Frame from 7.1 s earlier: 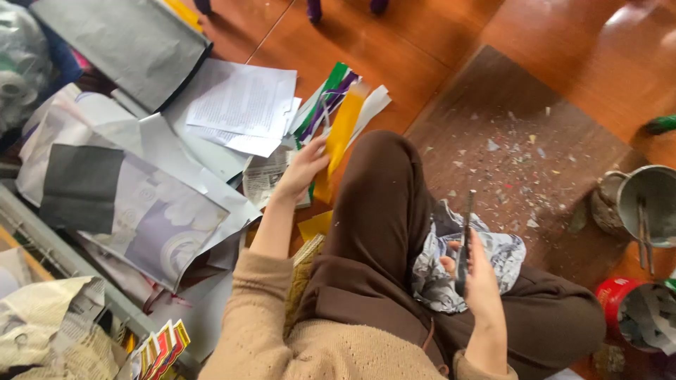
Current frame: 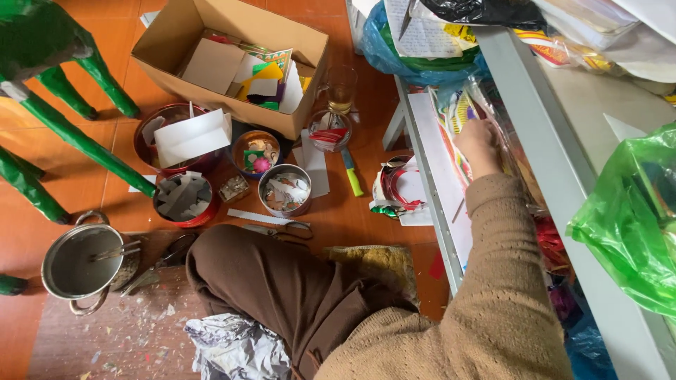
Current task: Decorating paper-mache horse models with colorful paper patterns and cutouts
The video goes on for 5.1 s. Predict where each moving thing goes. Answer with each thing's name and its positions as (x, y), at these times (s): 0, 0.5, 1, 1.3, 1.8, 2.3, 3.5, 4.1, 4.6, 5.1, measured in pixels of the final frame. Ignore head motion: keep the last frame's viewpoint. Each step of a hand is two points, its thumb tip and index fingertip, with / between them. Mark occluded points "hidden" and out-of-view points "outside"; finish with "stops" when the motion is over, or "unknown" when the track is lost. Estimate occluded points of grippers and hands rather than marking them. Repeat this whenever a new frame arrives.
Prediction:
clear plastic bag: (465, 111) (490, 96) (345, 184) (196, 316) (233, 311) outside outside outside outside outside
pink and green paper cutout: hidden hidden hidden (210, 283) (221, 274) outside outside outside outside outside
yellow and purple rounded paper cutout: hidden hidden (357, 177) (204, 319) (245, 313) outside outside outside outside outside
right hand: (456, 137)/(479, 129) (489, 116)/(495, 113) (371, 167)/(371, 171) (262, 320)/(262, 318) (273, 270)/(275, 249) (111, 355)/(118, 360) outside outside outside (144, 338)/(133, 325)

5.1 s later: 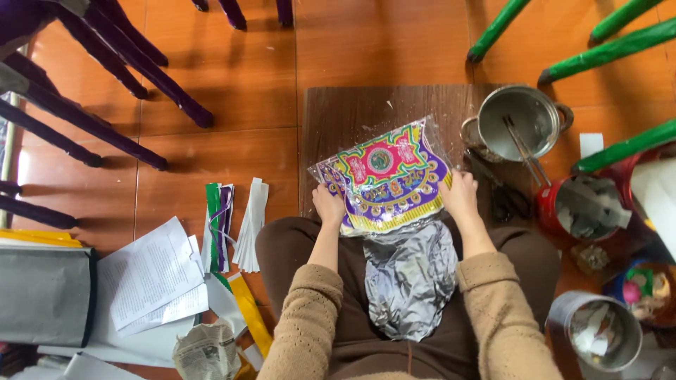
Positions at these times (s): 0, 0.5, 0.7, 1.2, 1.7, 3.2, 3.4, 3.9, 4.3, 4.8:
clear plastic bag: (384, 177) (383, 179) (384, 174) (385, 166) (398, 171) (393, 137) stops
pink and green paper cutout: (380, 160) (383, 160) (381, 159) (347, 178) (326, 165) (382, 163) (384, 167) (472, 179) outside outside
yellow and purple rounded paper cutout: (389, 190) (388, 191) (386, 190) (375, 207) (343, 195) (386, 197) (384, 195) (384, 188) (390, 187) (395, 180)
stack of purple rectangular patterned papers: hidden hidden hidden (368, 220) (351, 208) hidden hidden hidden hidden hidden
left hand: (338, 197)/(328, 189) (346, 187)/(331, 189) (347, 188)/(342, 187) (336, 185)/(335, 183) (298, 178)/(297, 180) (355, 169)/(351, 176) (357, 171)/(352, 176) (350, 170)/(346, 173) (347, 175)/(341, 173) (353, 172)/(339, 164)
right hand: (438, 184)/(449, 171) (427, 179)/(429, 177) (431, 177)/(430, 172) (443, 180)/(421, 170) (461, 167)/(454, 144) (417, 177)/(425, 170) (406, 177)/(409, 177) (465, 202)/(464, 198) outside outside

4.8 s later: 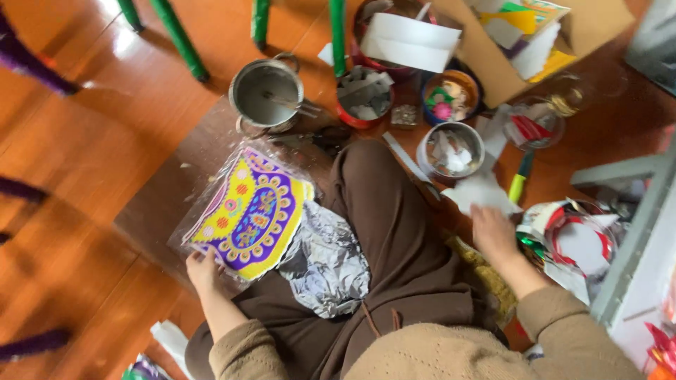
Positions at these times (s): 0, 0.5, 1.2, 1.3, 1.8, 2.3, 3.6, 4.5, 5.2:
pink and green paper cutout: (481, 194) (477, 211) (477, 211) (477, 211) (477, 211) (477, 211) hidden hidden hidden
yellow and purple rounded paper cutout: (251, 214) (254, 219) (251, 228) (251, 227) (356, 126) (540, 104) hidden (472, 195) (472, 195)
stack of purple rectangular patterned papers: hidden hidden (221, 188) (223, 187) (240, 214) (244, 219) (245, 228) (251, 234) (251, 234)
crumpled grey paper: (324, 262) (324, 262) (324, 262) (324, 262) (324, 262) (324, 262) (324, 262) (316, 281) (335, 289)
left hand: (214, 246)/(200, 251) (221, 247)/(217, 250) (220, 247)/(216, 249) (221, 245)/(218, 247) (211, 245)/(211, 246) (209, 249)/(208, 248) (225, 266)/(222, 269) (310, 271)/(293, 261) (316, 284)/(302, 263)
right hand: (477, 219)/(473, 208) (313, 183)/(305, 180) (257, 202)/(257, 194) (260, 201)/(254, 197) (409, 135)/(405, 131) (510, 160)/(516, 132) (276, 200)/(283, 194) (309, 267)/(307, 270) (296, 253)/(295, 248)

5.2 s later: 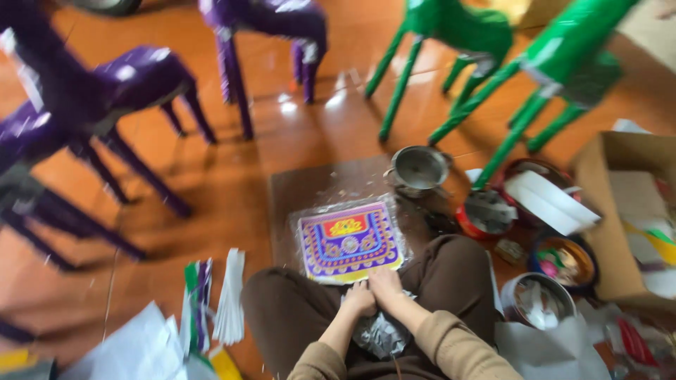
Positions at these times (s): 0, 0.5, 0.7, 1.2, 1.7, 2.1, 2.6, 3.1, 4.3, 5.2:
crumpled grey paper: (380, 327) (379, 323) (376, 319) (391, 314) hidden hidden hidden hidden (369, 302) (369, 302)
purple paper-mache horse: (100, 95) (100, 95) (100, 95) (100, 95) (100, 95) (100, 95) (73, 4) (86, 30) (264, 132) (260, 135)
wooden glue stick: (432, 183) (432, 183) (432, 183) (432, 183) (432, 183) (432, 183) (432, 183) (432, 183) (432, 183) (421, 175)
left hand: (374, 307)/(371, 286) (382, 306)/(386, 287) (378, 315)/(382, 298) (376, 303)/(375, 295) unknown
right hand: (370, 277)/(371, 274) (371, 276)/(371, 276) (369, 281)/(370, 279) (376, 304)/(377, 296) (357, 276)/(359, 279) (348, 257)/(355, 263) (344, 259)/(349, 263) (344, 261)/(346, 264) (329, 197)/(335, 195) (421, 179)/(423, 181)

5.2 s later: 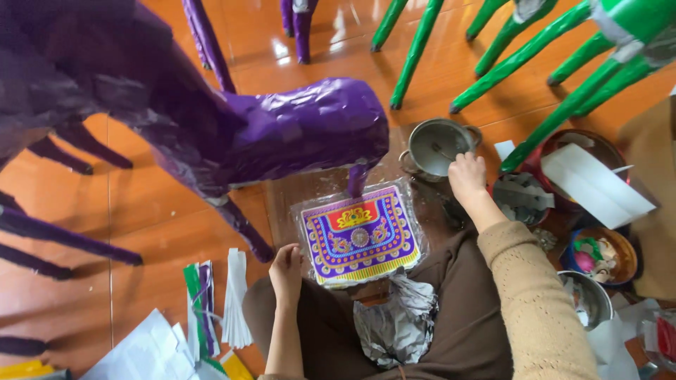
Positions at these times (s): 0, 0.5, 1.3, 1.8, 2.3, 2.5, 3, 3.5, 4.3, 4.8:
purple paper-mache horse: (254, 137) (254, 137) (276, 128) (279, 129) (277, 136) (275, 134) (279, 136) (253, 139) (259, 136) (279, 132)
wooden glue stick: (450, 156) (423, 180) (328, 150) (183, 115) (165, 116) (197, 110) (424, 120) (468, 158) (427, 187) (305, 200)
left hand: (296, 250)/(298, 246) (264, 257)/(260, 250) (263, 234)/(250, 232) (261, 234)/(250, 232) (262, 234)/(250, 234) (261, 234)/(248, 234) (268, 236)/(249, 232) (264, 258)/(231, 256) (267, 249)/(240, 236) (270, 240)/(253, 237)
right hand: (453, 167)/(455, 168) (432, 206)/(433, 194) (344, 194)/(332, 184) (225, 183)/(217, 169) (222, 172)/(212, 162) (240, 168)/(225, 161) (424, 178)/(421, 172) (461, 176)/(461, 179) (435, 208)/(427, 207) (327, 236)/(320, 229)

